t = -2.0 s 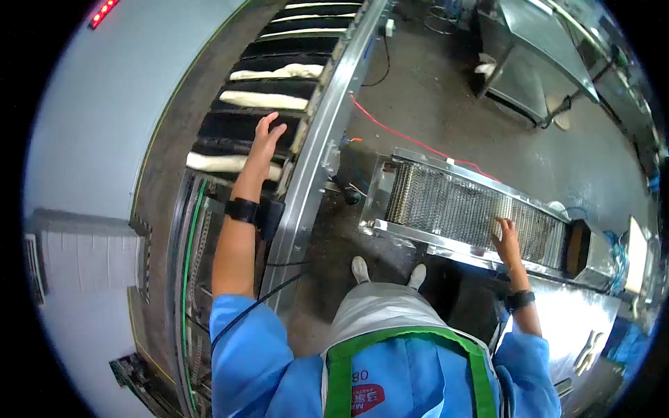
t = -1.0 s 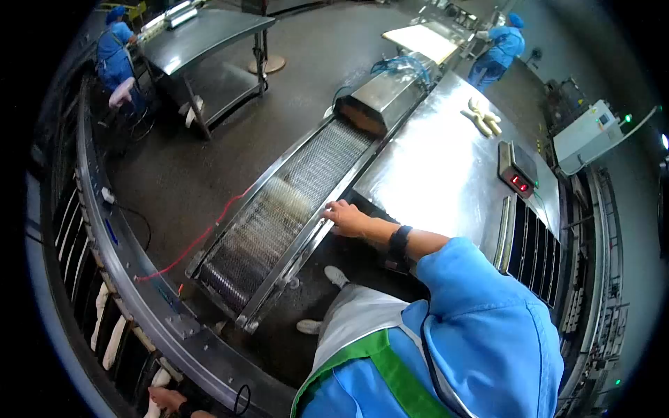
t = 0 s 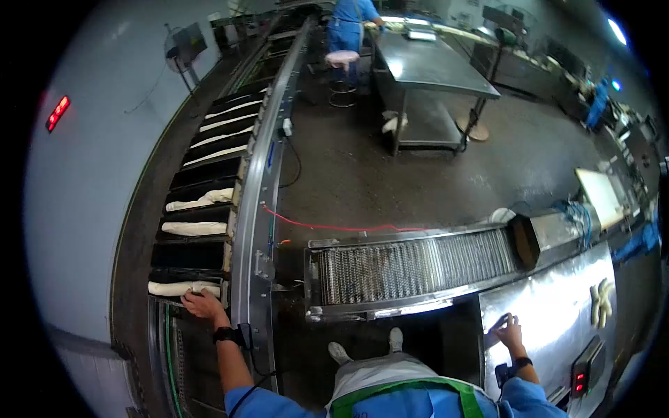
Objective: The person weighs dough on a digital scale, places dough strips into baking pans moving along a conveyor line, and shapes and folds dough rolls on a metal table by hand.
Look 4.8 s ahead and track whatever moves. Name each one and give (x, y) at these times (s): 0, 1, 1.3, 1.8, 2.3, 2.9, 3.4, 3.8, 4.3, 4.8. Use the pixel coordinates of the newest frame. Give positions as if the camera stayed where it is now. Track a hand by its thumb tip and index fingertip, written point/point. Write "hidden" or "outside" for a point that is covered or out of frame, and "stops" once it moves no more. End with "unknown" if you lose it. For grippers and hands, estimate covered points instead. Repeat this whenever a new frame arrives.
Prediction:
left hand: (199, 292)/(189, 291) (204, 299)/(197, 296) (197, 290)/(190, 288) (195, 277)/(190, 277) (202, 275)/(199, 278) (204, 277)/(200, 275) stops
right hand: (493, 332)/(508, 315) (489, 331)/(506, 302) stops

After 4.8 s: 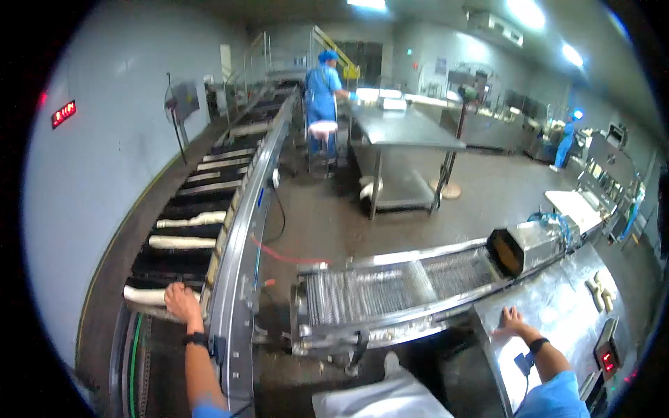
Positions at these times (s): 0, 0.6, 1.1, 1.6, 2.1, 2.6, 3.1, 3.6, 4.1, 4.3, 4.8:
long dough strip: hidden hidden hidden hidden hidden hidden (497, 260) (487, 265) (443, 212) (241, 207) (162, 363)
left hand: (185, 292)/(182, 289) (186, 291)/(182, 288) (185, 282)/(181, 282) (183, 277)/(179, 279) (170, 293)/(163, 293) (162, 309)/(157, 310) (164, 309)/(160, 308) (173, 311)/(171, 312) (175, 313)/(168, 313) (173, 315)/(167, 316) (172, 319)/(165, 318)
right hand: (491, 337)/(507, 309) (479, 193)/(464, 161) (508, 357)/(511, 332) (507, 358)/(510, 338) (508, 343)/(511, 311) (508, 336)/(509, 304) (508, 335)/(509, 302) (485, 266)/(481, 255) (468, 144)/(466, 137) (363, 83)/(356, 81) (228, 273)/(216, 262)

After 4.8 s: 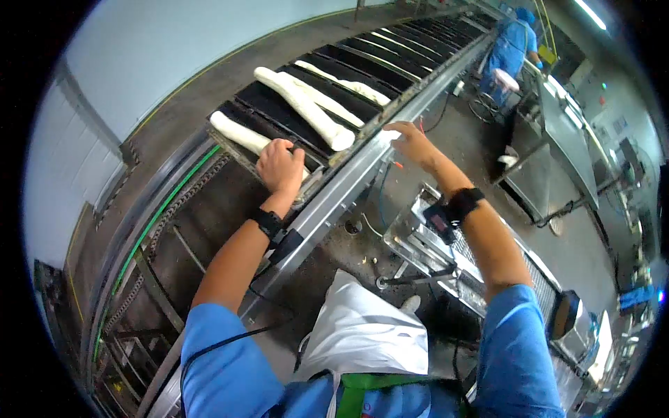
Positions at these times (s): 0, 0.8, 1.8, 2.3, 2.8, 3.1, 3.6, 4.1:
long dough strip: hidden hidden (581, 283) (422, 69) (347, 108) stops
left hand: (297, 150)/(289, 146) (272, 165)/(265, 151) (255, 196)/(250, 183) (246, 192)/(236, 200) (238, 177)/(231, 167) (238, 135)/(225, 140) (435, 95)/(433, 82) (453, 86)/(449, 75)
right hand: (392, 144)/(386, 126) (546, 305)/(548, 302) (603, 260)/(608, 251) (494, 93)/(488, 81) (496, 170)/(488, 162) (541, 208)/(539, 204) (567, 248)/(568, 238) (568, 226)/(570, 219)

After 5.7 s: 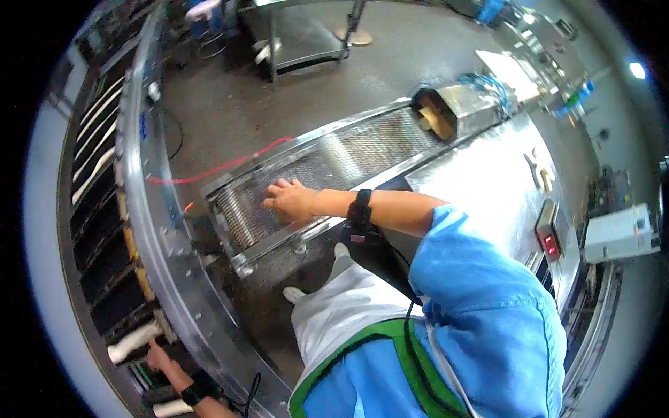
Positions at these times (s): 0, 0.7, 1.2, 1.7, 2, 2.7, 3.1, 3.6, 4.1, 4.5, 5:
long dough strip: (428, 121) (423, 129) (413, 135) (396, 136) (387, 137) (336, 145) (321, 156) (258, 180) (258, 180) (258, 180) (243, 194)
long dough strip: hidden hidden hidden hidden hidden (431, 124) (431, 124) (410, 121) (460, 118) (487, 198) (487, 198)
left hand: (149, 333)/(159, 348) (135, 325)/(128, 335) (137, 324)/(129, 332) (139, 323)/(129, 330) unknown
right hand: (287, 214)/(269, 203) (404, 137)/(403, 119) (399, 130)/(392, 128) (356, 151)/(360, 133) (341, 146)/(342, 142) (390, 119)/(399, 126) (383, 134)/(384, 125) (396, 130)/(398, 113) (477, 130)/(474, 119) (393, 143)/(383, 131) (276, 189)/(273, 165)

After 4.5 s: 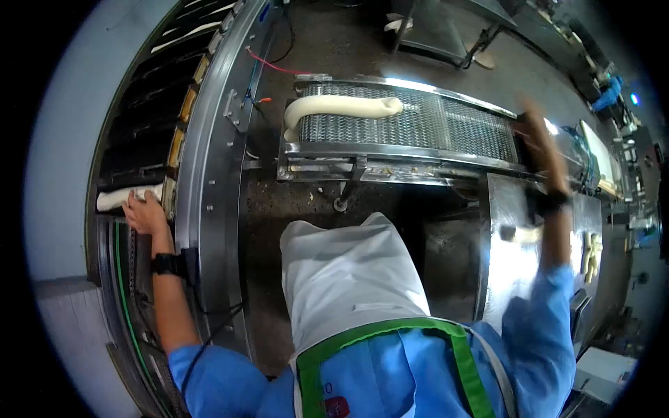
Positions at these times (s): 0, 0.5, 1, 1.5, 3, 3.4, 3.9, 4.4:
long dough strip: (340, 106) (326, 98) (579, 243) hidden hidden (591, 238) (591, 238) hidden
long dough strip: (525, 234) (525, 234) (525, 234) (552, 209) (150, 200) (131, 179) (123, 151) (123, 151)
long dough strip: hidden hidden (499, 120) (499, 120) (499, 120) (499, 120) (499, 120) (375, 60)
left hand: (145, 190)/(129, 190) (143, 194)/(131, 192) (140, 185)/(129, 185) (143, 207)/(128, 206) (124, 217)/(114, 212) (132, 216)/(125, 208) (141, 200)/(132, 192) (143, 191)/(131, 183)
right hand: (496, 116)/(491, 103) (367, 95)/(375, 76) (563, 256)/(580, 244) (561, 198)/(556, 185) (103, 191)/(97, 190) (79, 181)/(80, 177) (539, 161)/(541, 149) (401, 52)/(395, 44)

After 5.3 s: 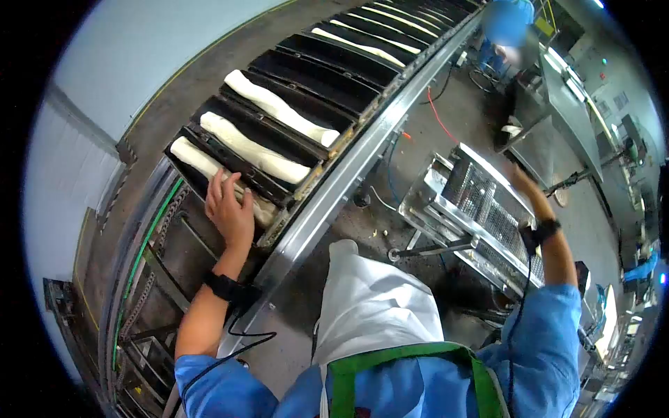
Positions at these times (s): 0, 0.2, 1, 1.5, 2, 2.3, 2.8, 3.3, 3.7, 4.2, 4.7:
long dough strip: hidden (525, 222) (354, 18) (287, 102) (287, 102) (287, 102) (287, 102) (287, 102) (287, 102) hidden hidden
long dough strip: hidden hidden hidden hidden (575, 173) (527, 63) (291, 94) (291, 94) (291, 94) hidden hidden
long dough strip: hidden hidden hidden hidden hidden hidden hidden hidden (561, 116) (568, 131) (606, 154)
left hand: (245, 191)/(238, 177) (244, 192)/(237, 176) (237, 179)/(227, 161) (306, 109)/(295, 107) (312, 92)/(299, 87) (320, 68)/(309, 65) (305, 86)/(292, 80) (336, 61)/(304, 65) (353, 21)/(342, 25) (508, 70)/(507, 70) (560, 132)/(562, 131)
right hand: (505, 190)/(500, 173) (524, 234)/(522, 213) (423, 2)/outside (536, 180)/(535, 163) (575, 140)/(576, 135) (579, 45)/(576, 37) (451, 73)/(434, 56) (495, 85)/(488, 84) (513, 106)/(508, 104) (550, 137)/(550, 128) (605, 173)/(608, 181)

